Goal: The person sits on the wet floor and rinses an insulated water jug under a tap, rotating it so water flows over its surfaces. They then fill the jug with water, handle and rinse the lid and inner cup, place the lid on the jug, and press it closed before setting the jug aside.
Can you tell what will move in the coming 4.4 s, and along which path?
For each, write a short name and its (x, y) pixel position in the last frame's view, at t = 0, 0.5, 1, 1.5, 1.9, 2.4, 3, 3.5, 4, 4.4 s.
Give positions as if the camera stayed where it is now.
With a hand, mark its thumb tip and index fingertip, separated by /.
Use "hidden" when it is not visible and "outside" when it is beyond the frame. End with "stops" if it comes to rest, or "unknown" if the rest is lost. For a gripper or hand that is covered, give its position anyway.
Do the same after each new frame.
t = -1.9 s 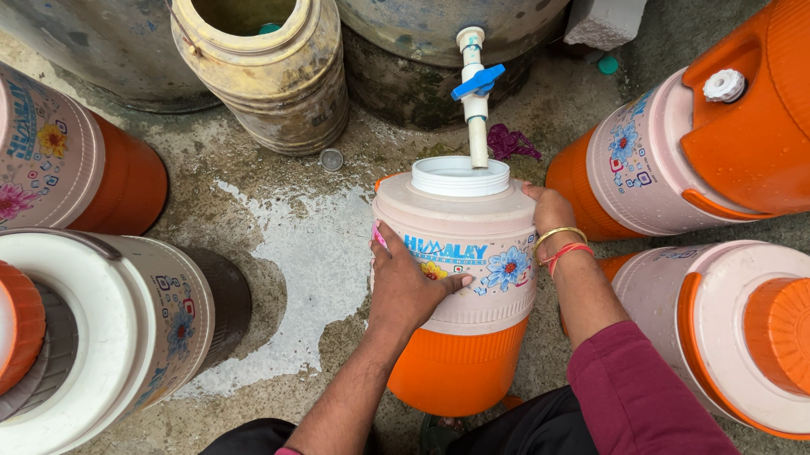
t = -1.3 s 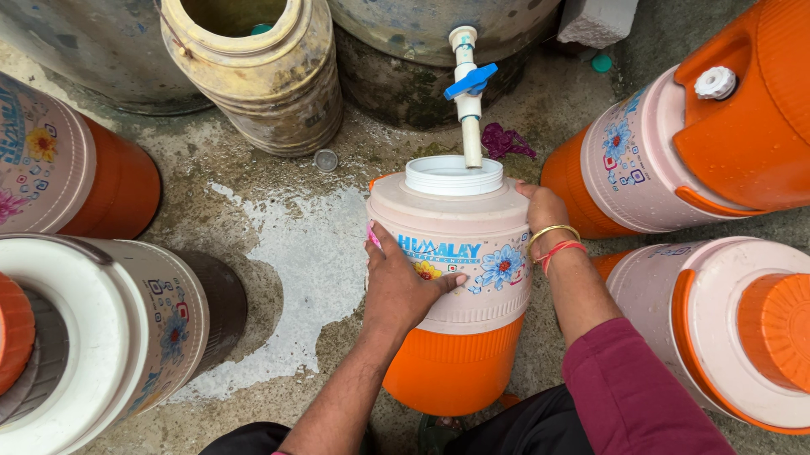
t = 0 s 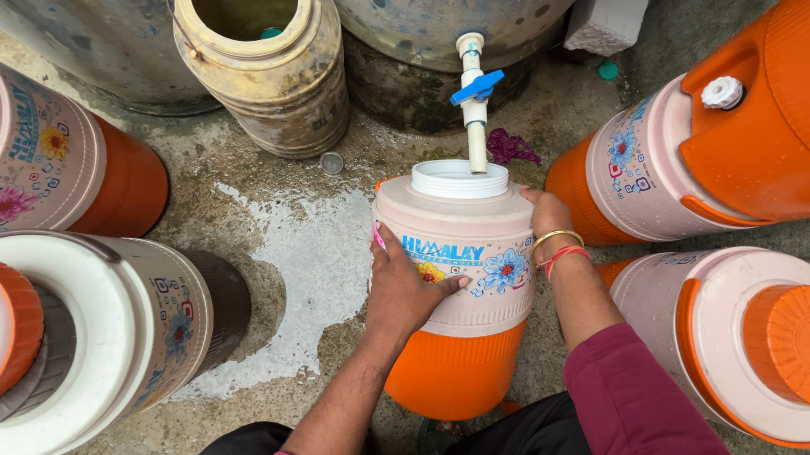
pink and orange insulated water jug: (453, 289) (454, 290) (456, 290) (457, 289) (455, 296) (446, 297) (434, 299) (418, 309) (398, 268) (394, 285)
left hand: (467, 283)/(375, 225) (468, 283)/(375, 225) (469, 282)/(377, 226) (439, 238)/(376, 209) (461, 110)/(455, 78) (473, 89)/(470, 83) (394, 174)/(375, 190) (363, 244)/(334, 226) (372, 296)/(285, 243) (333, 224)/(278, 218)
right hand: (527, 187)/(515, 185) (527, 187)/(516, 186) (529, 188)/(519, 185) (529, 191)/(518, 186) (520, 193)/(513, 199) (516, 202)/(510, 210) (497, 202)/(505, 214) (478, 236)/(484, 234) (467, 218)/(467, 228) (454, 231)/(463, 226)

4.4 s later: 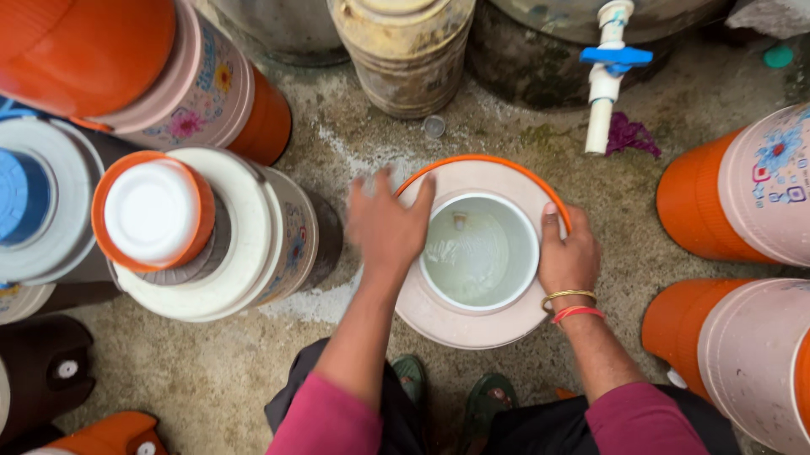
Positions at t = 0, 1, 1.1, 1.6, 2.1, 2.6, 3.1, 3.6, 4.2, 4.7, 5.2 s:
pink and orange insulated water jug: (476, 253) (507, 262) (507, 255) (457, 210) (448, 241) (467, 230) (477, 221) (461, 265) (453, 224) (457, 235) (505, 229)
left hand: (434, 183)/(384, 170) (477, 191)/(434, 186) (480, 183)/(437, 181) (423, 157)/(366, 165) (444, 172)/(416, 146) (480, 154)/(454, 146) (340, 214)/(366, 237) (330, 228)/(360, 236) (320, 197)/(356, 212) (344, 179)/(373, 198) (513, 157)/(495, 126)
right hand: (549, 211)/(559, 208) (434, 292)/(457, 282) (436, 284)/(459, 277) (430, 281)/(446, 272) (437, 326)/(421, 291) (450, 233)/(454, 247) (478, 225)/(491, 231) (493, 245)/(498, 252) (515, 218)/(518, 214) (509, 225)/(515, 221) (459, 246)/(471, 254)

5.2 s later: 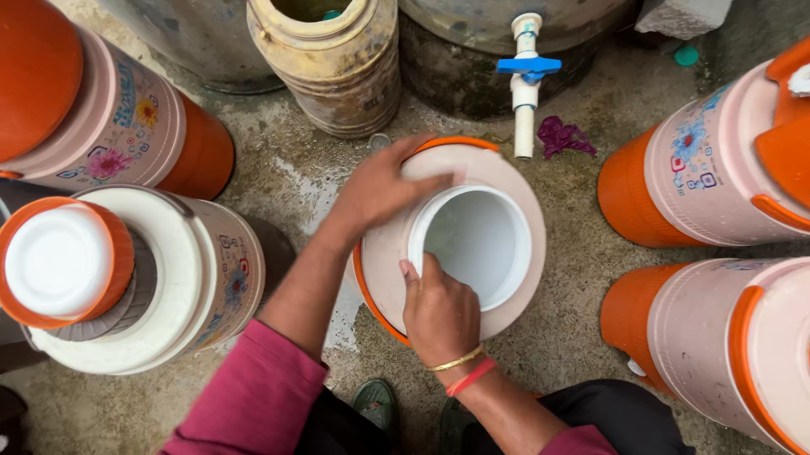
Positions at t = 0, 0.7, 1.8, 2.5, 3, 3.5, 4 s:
pink and orange insulated water jug: (448, 240) (458, 290) (460, 277) (440, 254) (433, 232) (412, 217) (363, 227)
left hand: (444, 168)/(428, 140) (523, 259)/(513, 211) (516, 243)/(512, 205) (371, 138)/(380, 133) (307, 217)/(322, 248) (269, 253)/(305, 268) (213, 269)/(252, 255)
right hand: (405, 262)/(419, 268) (429, 289)/(431, 305) (433, 304)/(445, 317) (394, 291)/(405, 294) (452, 223)/(467, 249) (420, 203)/(432, 224) (418, 197)/(420, 227)

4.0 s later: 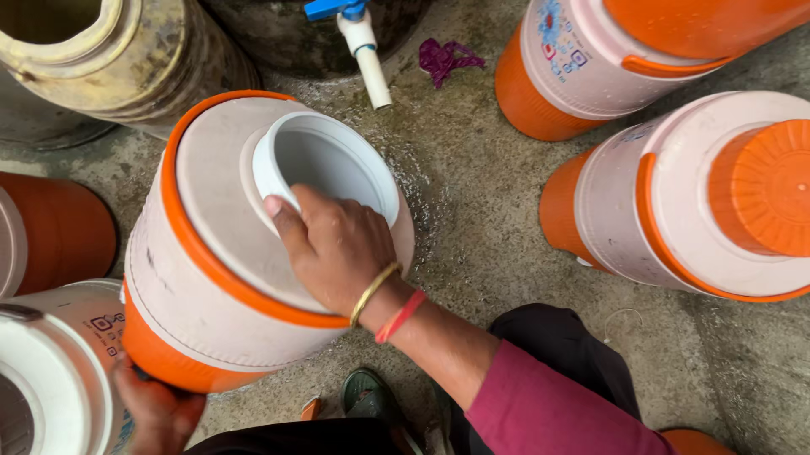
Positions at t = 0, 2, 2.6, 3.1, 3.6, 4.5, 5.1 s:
pink and orange insulated water jug: (259, 243) (123, 163) (113, 112) (126, 112) (166, 107) (188, 109) (125, 99)
right hand: (271, 202)/(297, 229) (318, 152)/(288, 152) (369, 161)/(323, 160) (327, 165)/(293, 166) (382, 158)/(331, 152) (393, 147)/(344, 144) (385, 130)/(338, 123)

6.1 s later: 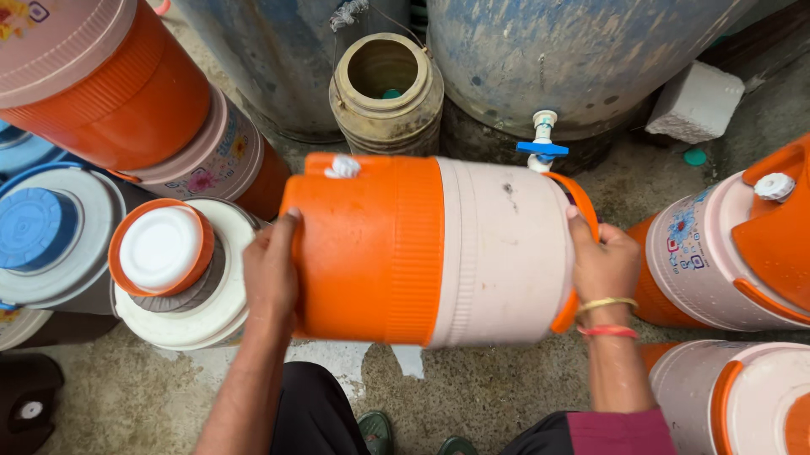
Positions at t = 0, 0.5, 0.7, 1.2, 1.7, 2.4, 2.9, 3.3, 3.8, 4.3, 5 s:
pink and orange insulated water jug: (433, 250) (467, 271) (498, 270) (448, 276) (390, 233) (388, 248) stops
orange lid with white inner cup: (161, 248) (161, 248) (161, 248) (161, 248) (161, 248) (161, 248) (158, 246) (142, 222) (433, 228) (420, 202) (503, 204)
left hand: (295, 210)/(309, 231) (334, 242)/(341, 261) (394, 240)/(388, 252) (461, 237)/(428, 223) (405, 259)/(359, 226) (302, 240)/(281, 239) (221, 261)/(165, 219) (171, 227)/(129, 216) (378, 196)/(390, 192) (407, 205)/(406, 182) (358, 248)/(352, 228)
right hand: (575, 213)/(575, 238) (643, 207)/(642, 225) (669, 200)/(675, 235) (515, 256)/(540, 282) (441, 257)/(447, 260) (462, 246)/(463, 213) (439, 235)/(462, 216) (429, 240)/(462, 215) (491, 211)/(479, 191) (457, 228)/(488, 189) (558, 209)/(539, 203)

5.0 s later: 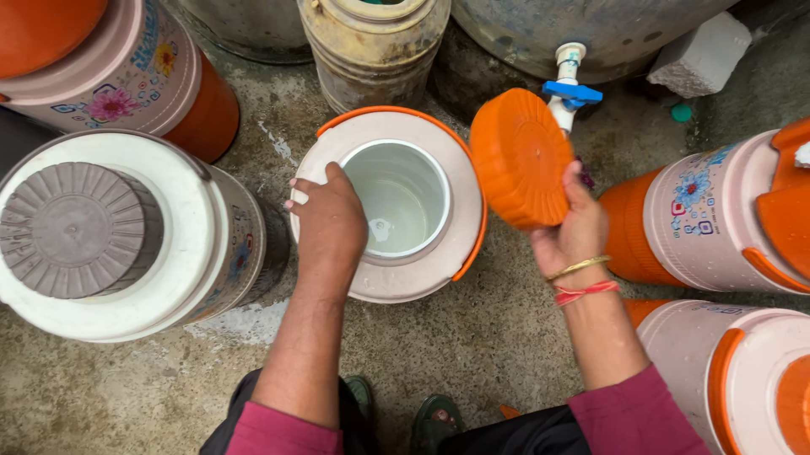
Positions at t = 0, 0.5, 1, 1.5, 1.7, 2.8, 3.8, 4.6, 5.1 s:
pink and orange insulated water jug: (390, 206) (390, 206) (390, 206) (393, 206) (426, 233) (417, 223) (445, 223) (438, 219) (437, 221)
orange lid with white inner cup: (523, 158) (661, 185) (740, 188) (570, 198) (596, 180) (503, 207) (523, 226) (525, 215) (517, 214)
left hand: (337, 203)/(328, 178) (353, 197)/(327, 173) (353, 189)/(333, 161) (350, 193)/(355, 173) (414, 230)/(411, 198) (428, 160)/(412, 202) (470, 272)/(488, 182) (476, 268)/(484, 180) (460, 285)/(483, 176)
right hand: (580, 167)/(553, 157) (646, 170)/(622, 149) (695, 184)/(672, 197) (636, 161)/(610, 172) (636, 158)/(599, 160) (562, 165)/(538, 176) (498, 270)/(539, 159) (496, 223)/(556, 151) (497, 282)/(531, 155)

